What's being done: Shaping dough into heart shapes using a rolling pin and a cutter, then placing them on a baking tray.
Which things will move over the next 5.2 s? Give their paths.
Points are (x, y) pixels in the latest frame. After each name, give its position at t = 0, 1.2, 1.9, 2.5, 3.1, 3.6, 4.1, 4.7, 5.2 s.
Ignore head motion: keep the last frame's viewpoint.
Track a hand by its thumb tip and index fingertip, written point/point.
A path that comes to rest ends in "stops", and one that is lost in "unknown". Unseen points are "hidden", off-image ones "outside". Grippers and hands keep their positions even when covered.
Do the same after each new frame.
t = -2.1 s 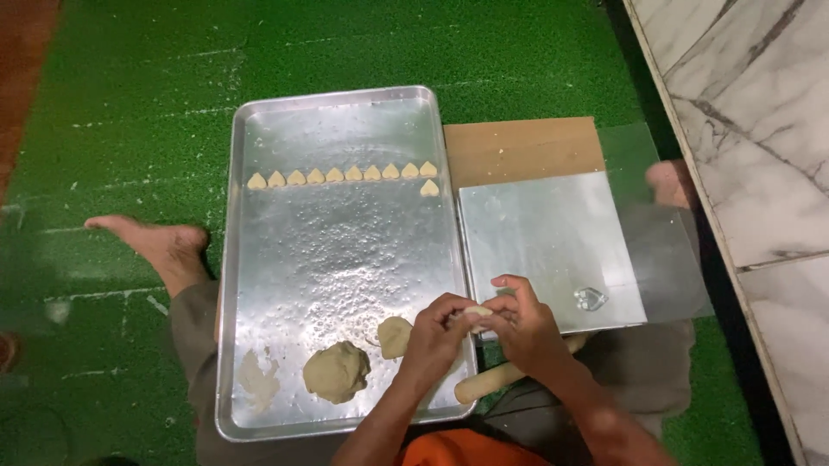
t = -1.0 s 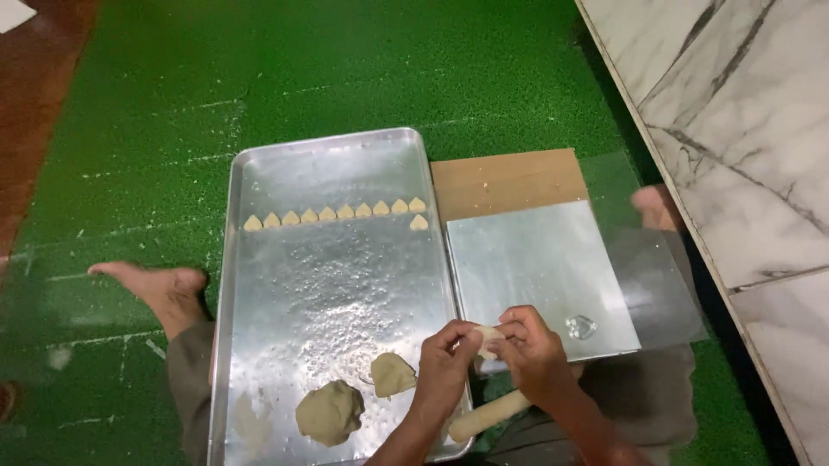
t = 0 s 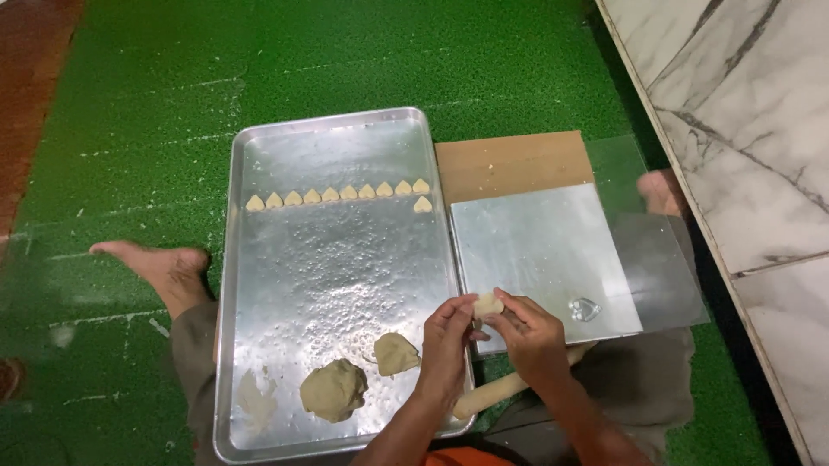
small dough piece: (487, 306) (489, 312) (485, 317) (504, 322) (494, 322) stops
wooden rolling pin: (516, 382) (516, 382) (516, 382) (516, 382) (516, 382) (516, 386) (508, 361) (531, 324) (528, 309)
metal heart-shaped cutter: (584, 309) (584, 309) (584, 309) (568, 304) (527, 267) stops
left hand: (468, 309)/(480, 298) (486, 312)/(491, 308) (484, 307)/(491, 307) (498, 311)/(500, 297) (379, 352)/(387, 334) (485, 447)/(472, 395) (407, 355)/(419, 350) (444, 310)/(443, 308) (440, 282)/(439, 265)
right hand: (490, 322)/(496, 295) (496, 317)/(500, 305) (505, 314)/(500, 311) (557, 309)/(565, 291) (510, 323)/(505, 311) (529, 337)/(523, 325) (537, 373)/(543, 351) (553, 325)/(547, 288) (547, 284)/(545, 249)

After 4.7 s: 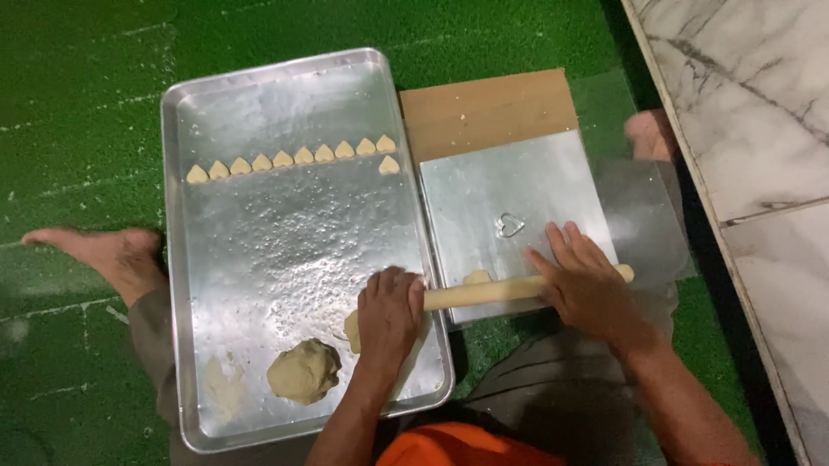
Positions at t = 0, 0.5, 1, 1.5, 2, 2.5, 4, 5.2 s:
wooden rolling pin: (512, 289) (509, 274) (509, 283) (511, 301) (511, 298) (514, 298) (506, 298) (565, 260)
left hand: (419, 281)/(419, 278) (415, 250)/(414, 232) (419, 278)/(418, 253) (426, 308)/(421, 278) (422, 302)/(421, 275) (431, 291)/(427, 262) (472, 363)/(470, 348) (442, 255)/(448, 248)
right hand: (534, 287)/(528, 250) (528, 246)/(526, 208) (529, 253)/(527, 218) (543, 291)/(540, 251) (537, 278)/(534, 242) (540, 276)/(539, 240) (516, 306)/(525, 260) (582, 277)/(591, 262)

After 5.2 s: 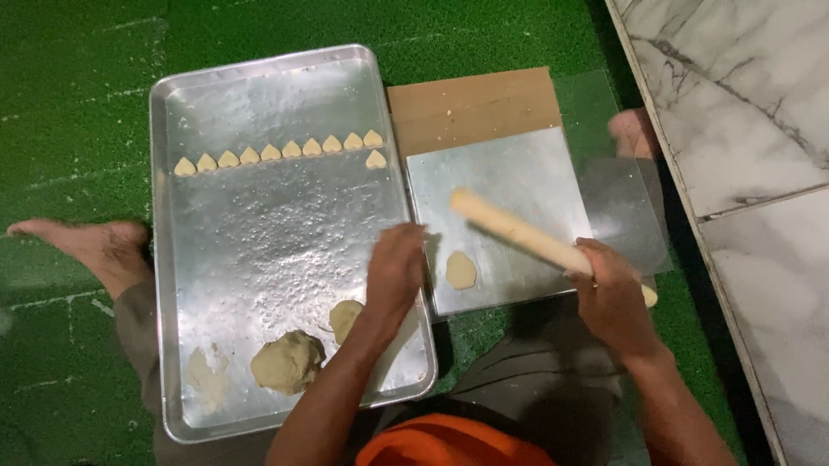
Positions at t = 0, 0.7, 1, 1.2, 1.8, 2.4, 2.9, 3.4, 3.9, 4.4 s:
wooden rolling pin: (551, 249) (496, 256) (494, 270) (499, 283) (495, 251) (494, 275) (493, 248) (491, 310) (473, 314) (473, 314)
left hand: (426, 243)/(433, 236) (423, 227)/(414, 204) (421, 252)/(410, 228) (424, 279)/(413, 251) (463, 286)/(464, 253) (463, 345)/(464, 308) (429, 267)/(412, 226) (420, 282)/(422, 257) (452, 250)/(457, 245) (464, 263)/(468, 264)
right hand: (565, 265)/(575, 251) (507, 238)/(511, 201) (500, 264)/(509, 227) (509, 295)/(516, 250) (503, 235)/(508, 199) (507, 281)/(516, 239) (503, 219)/(509, 181) (518, 324)/(512, 305) (486, 366)/(483, 341) (487, 277)/(482, 258)

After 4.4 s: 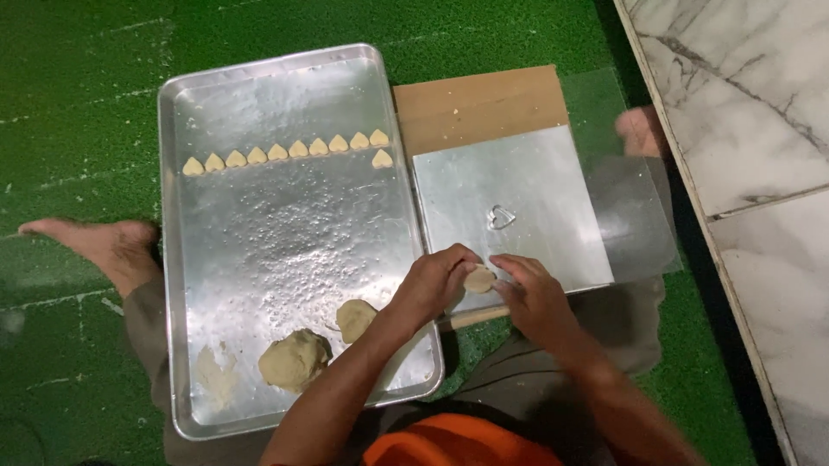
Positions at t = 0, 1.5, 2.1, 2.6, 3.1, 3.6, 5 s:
small dough piece: (479, 280) (465, 252) stops
metal heart-shaped cutter: (500, 217) (473, 253) (477, 247) (466, 252) (466, 255) stops
left hand: (471, 266)/(474, 267) (468, 261)/(469, 239) (441, 263)/(444, 248) (460, 268)/(458, 259) (463, 266)/(462, 248) (465, 263)/(465, 251) (465, 242)/(468, 250)
right hand: (494, 280)/(489, 261) (481, 263)/(484, 259) (487, 256)/(486, 258) (476, 261)/(477, 258) (477, 264)/(474, 243) (476, 262)/(470, 253) (472, 268)/(479, 227)

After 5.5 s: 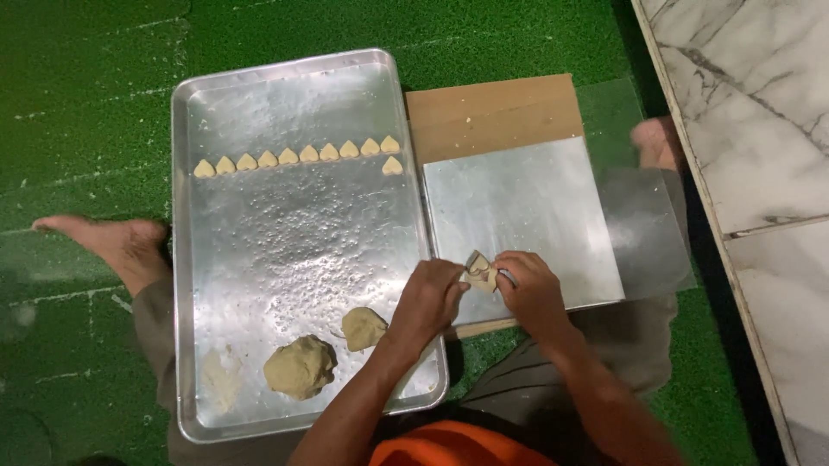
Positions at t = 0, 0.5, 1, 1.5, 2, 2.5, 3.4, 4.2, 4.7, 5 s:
small dough piece: (478, 265) (478, 265) (478, 265) (478, 265) (475, 263) (473, 263) (458, 302) (384, 307) (353, 188) (363, 165)
metal heart-shaped cutter: (478, 264) (478, 259) (475, 256) (454, 233) stops
loop-shaped dough scrap: (488, 281) (477, 295) (525, 267) stops
left hand: (470, 282)/(465, 273) (473, 269)/(476, 253) (468, 267)/(472, 268) (445, 245)/(450, 234) (462, 263)/(468, 247) (459, 265)/(476, 250) (460, 298)/(464, 292) (402, 314)/(403, 288) (359, 197)/(365, 184) (371, 174)/(368, 160)
right hand: (497, 274)/(495, 268) (489, 297)/(483, 290) (560, 267)/(543, 247) (478, 273)/(485, 244) (487, 271)/(479, 250) (497, 266)/(473, 250) (469, 283)/(463, 290) (418, 314)/(413, 288) (463, 300)/(461, 284) (489, 294)/(484, 278)

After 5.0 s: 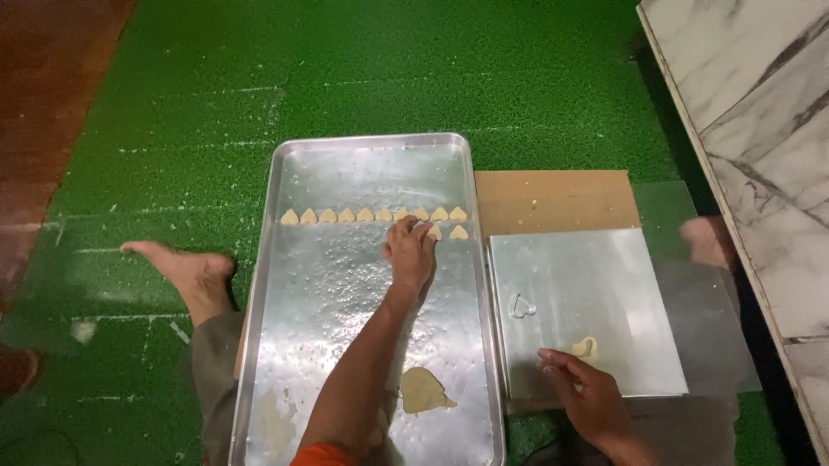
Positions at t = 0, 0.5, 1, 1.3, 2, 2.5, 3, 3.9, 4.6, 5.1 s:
small dough piece: (434, 233) (440, 233) (441, 231) (442, 232) (442, 234) (444, 247) stops
loop-shaped dough scrap: (584, 349) (584, 349) (584, 349) (584, 349) (584, 349) (584, 349) (584, 349) (453, 388) hidden hidden
medium dough lump: (424, 390) (424, 390) (424, 390) (424, 390) (424, 390) (424, 390) (424, 390) (424, 390) (443, 386) (476, 422)
left hand: (434, 240)/(431, 227) (436, 242)/(432, 230) (438, 241)/(433, 229) (438, 241)/(432, 228) (438, 241)/(431, 231) (417, 290)/(416, 270) (379, 390)/(385, 368) (333, 434)/(335, 413) (451, 403)/(437, 369) (130, 286)/(159, 291)
right hand: (550, 375)/(543, 356) (545, 368)/(538, 355) (544, 373)/(536, 358) (545, 382)/(538, 369) (543, 429)/(537, 421) (511, 459)/(516, 437) (519, 440)/(525, 440) (471, 400)/(454, 389) (451, 402)/(438, 379) (495, 387)/(464, 364)

